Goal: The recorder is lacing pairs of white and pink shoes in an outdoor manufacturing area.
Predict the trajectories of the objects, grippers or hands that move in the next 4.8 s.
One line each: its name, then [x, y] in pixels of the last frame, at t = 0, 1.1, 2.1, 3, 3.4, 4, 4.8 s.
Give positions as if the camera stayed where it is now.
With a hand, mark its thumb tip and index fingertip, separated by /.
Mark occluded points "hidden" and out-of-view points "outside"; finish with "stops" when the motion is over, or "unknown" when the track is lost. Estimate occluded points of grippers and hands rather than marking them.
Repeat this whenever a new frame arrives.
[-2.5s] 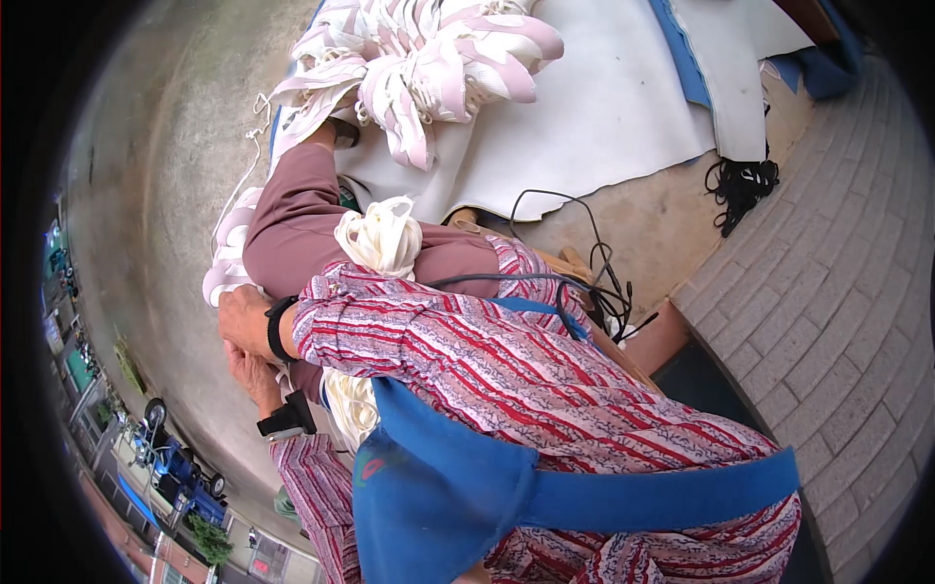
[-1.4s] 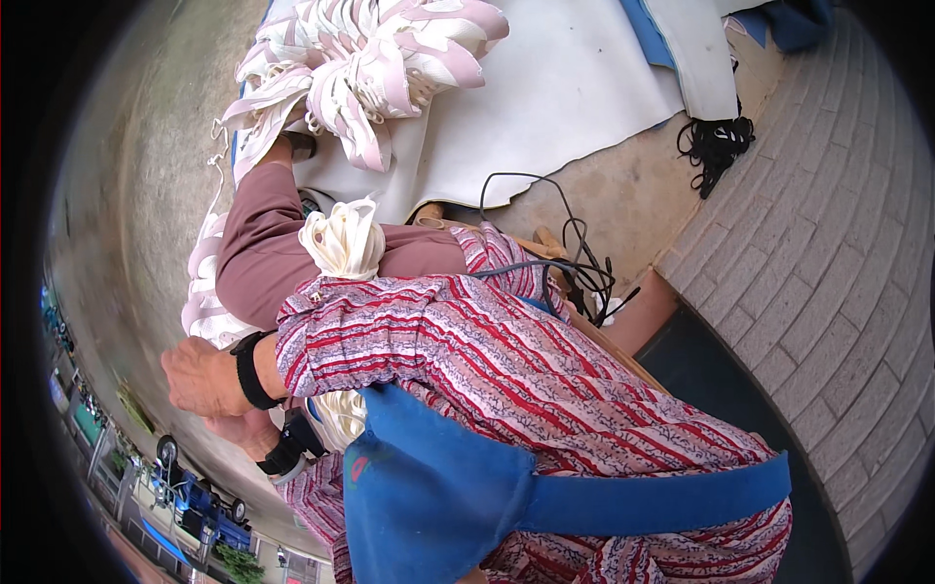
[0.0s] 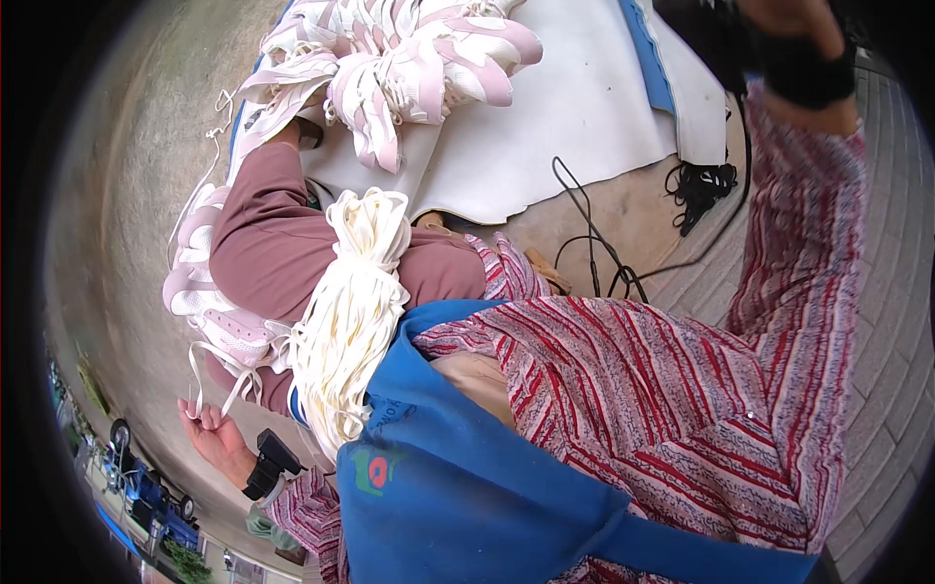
white and pink shoe upper: [234, 336] [234, 336] [234, 336] [234, 336] [221, 318] [222, 319] [225, 310]
white shoelace: [205, 372] [240, 374] [260, 364] [228, 397] [262, 358] [264, 364] [271, 355]
left hand: [181, 409]/[182, 399] [208, 382]/[214, 367] [231, 377]/[232, 364] [212, 386]/[211, 375] [224, 345]/[219, 347] [219, 341]/[215, 344] [212, 323]/[207, 316]

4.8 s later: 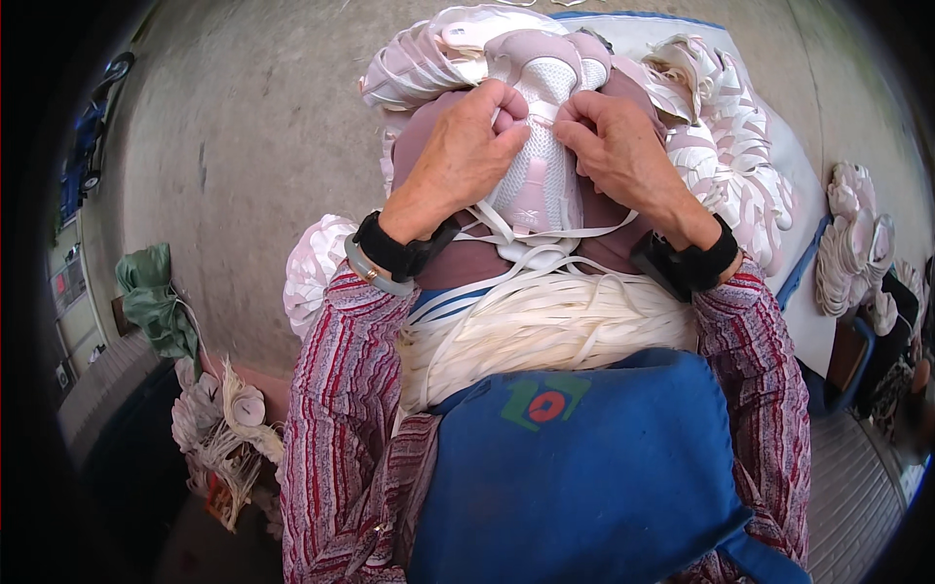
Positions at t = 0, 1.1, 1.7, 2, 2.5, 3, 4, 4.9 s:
left hand: [526, 129]/[518, 115] [527, 117]/[526, 101] [539, 122]/[544, 107] [539, 119]/[542, 107] [538, 120]/[535, 111] stops
right hand: [561, 124]/[566, 133] [563, 128]/[570, 126] [568, 124]/[577, 128] [566, 126]/[576, 127] [572, 130]/[579, 131] [575, 130]/[582, 133] [573, 131]/[580, 128] [578, 128]/[582, 122]

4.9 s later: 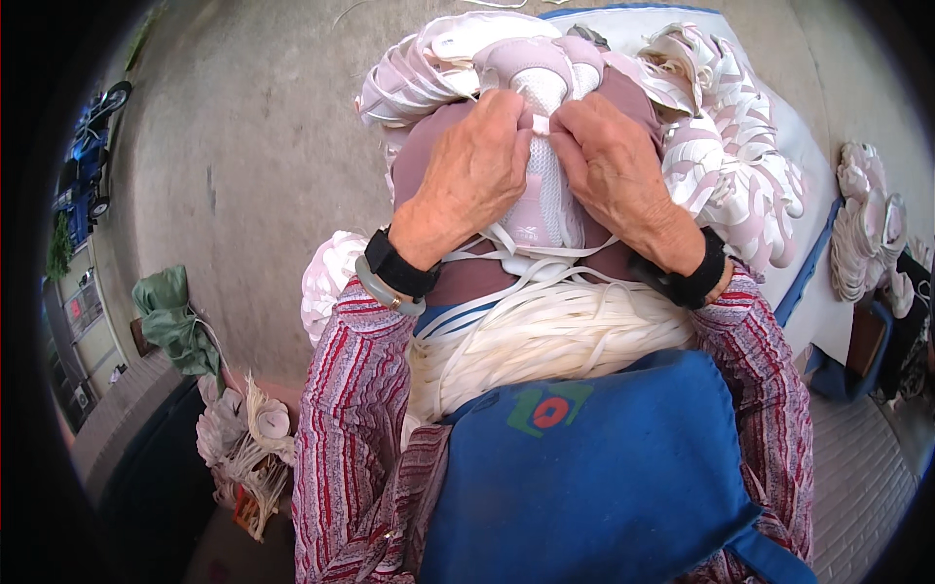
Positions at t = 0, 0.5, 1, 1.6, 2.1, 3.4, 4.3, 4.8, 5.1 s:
white shoelace: [546, 251] [562, 258] [557, 248] [549, 258] [549, 258] [546, 257] [550, 261] [545, 253] [567, 260]
left hand: [526, 132]/[517, 126] [527, 140]/[519, 129] [522, 141]/[501, 117] [508, 152]/[500, 121] [516, 147]/[517, 130] [512, 137]/[513, 129] [529, 144]/[528, 116] [513, 150]/[518, 130] [543, 154]/[554, 127]
right hand: [562, 135]/[565, 129] [566, 150]/[568, 143] [550, 129]/[558, 128] [552, 149]/[557, 142] [553, 138]/[559, 129] [539, 152]/[543, 153] [578, 150]/[579, 155] [563, 140]/[572, 144] [582, 161]/[590, 166]

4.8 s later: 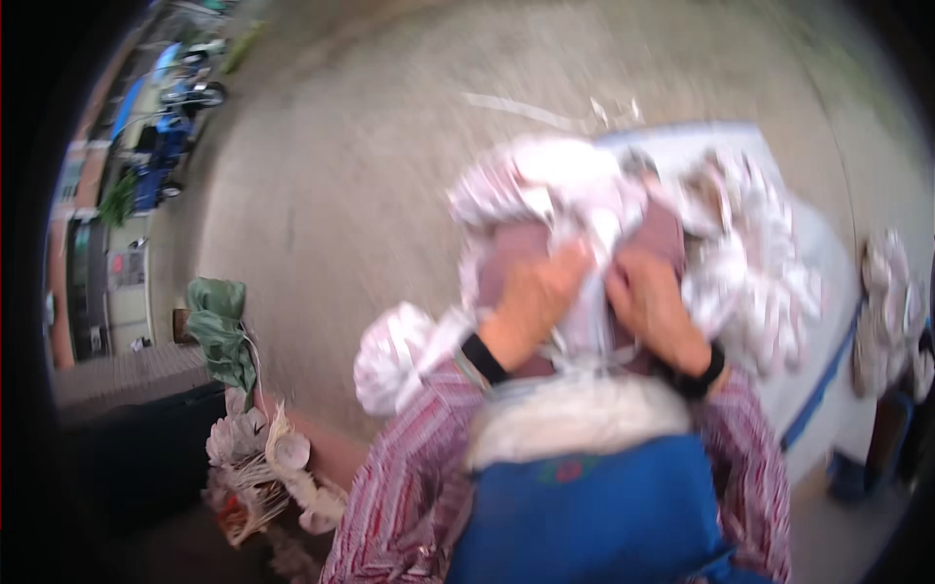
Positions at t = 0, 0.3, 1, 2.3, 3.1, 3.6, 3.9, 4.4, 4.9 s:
left hand: [576, 278]/[581, 264] [596, 284]/[607, 264] [595, 272]/[599, 258] [587, 271]/[566, 235] [595, 284]/[576, 238] [593, 294]/[580, 248] [596, 298]/[581, 248] [599, 301]/[583, 247] [570, 274]/[567, 259]
right hand: [611, 275]/[618, 279] [625, 291]/[631, 295] [612, 271]/[619, 272] [590, 259]/[594, 270] [606, 269]/[607, 268] [609, 281]/[610, 277] [613, 276]/[609, 268] [611, 272]/[610, 260] [607, 277]/[613, 274]

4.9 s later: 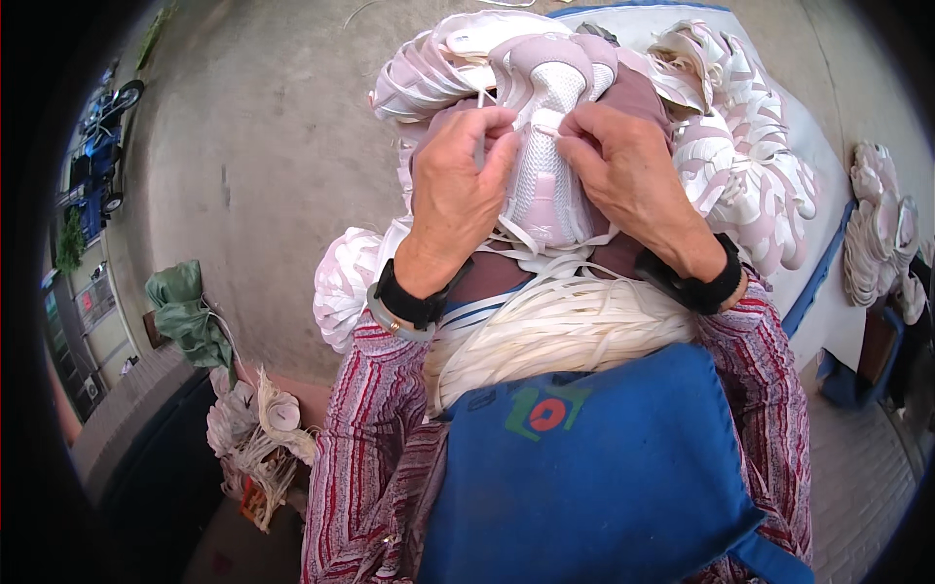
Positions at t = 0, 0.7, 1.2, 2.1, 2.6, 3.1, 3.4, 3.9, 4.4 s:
white shoelace: [544, 245] [532, 237] [424, 174] [459, 182] [473, 223] [524, 201] [556, 151] [511, 190] [425, 193]
left hand: [513, 141]/[506, 122] [532, 131]/[532, 124] [364, 135]/[374, 137] [440, 157]/[461, 159] [455, 179]/[476, 160] [519, 152]/[549, 142] [547, 156]/[575, 157] [485, 166]/[520, 171] [256, 157]/[353, 137]
right hand: [565, 138]/[573, 134] [581, 133]/[579, 133] [650, 191]/[633, 188] [498, 177]/[489, 159] [557, 191]/[569, 191] [547, 171]/[542, 115] [562, 167]/[543, 133] [559, 172]/[548, 156] [531, 244]/[514, 224]

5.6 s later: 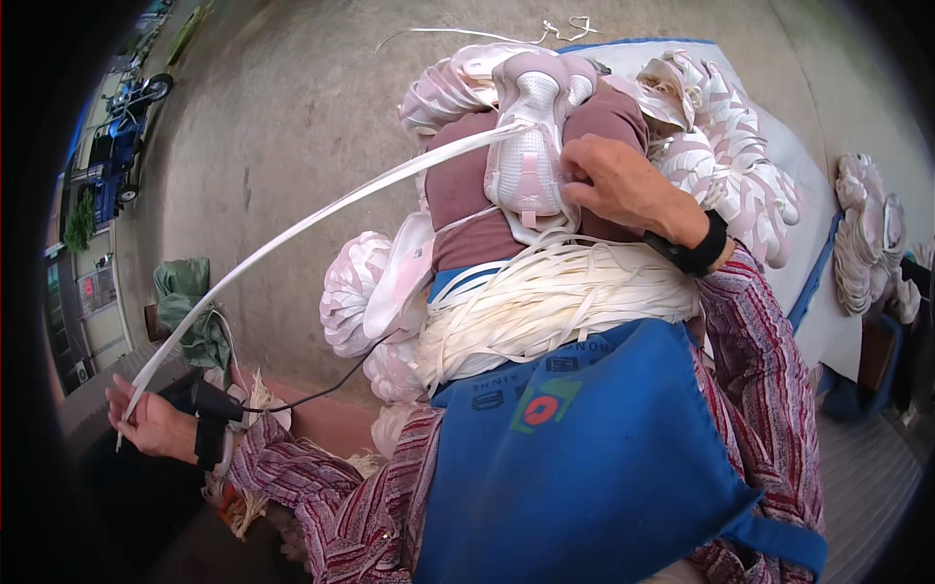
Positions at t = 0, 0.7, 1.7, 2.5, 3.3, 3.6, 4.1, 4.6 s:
white and pink shoe upper: [530, 143] [511, 96] [511, 96] [533, 144] [527, 141] [530, 141] stops
white shoelace: [314, 219] [451, 168] [468, 122] [530, 123] [520, 120] [523, 122] [534, 125] [541, 128]
left hand: [116, 425]/[114, 408] [515, 183]/[525, 175] [163, 335]/[162, 324] [498, 152]/[489, 149] [469, 128]/[471, 113] [476, 130]/[476, 121] [511, 133]/[501, 151] [511, 128]/[510, 134]
right hand: [572, 179]/[578, 171] [510, 186]/[501, 155] unknown

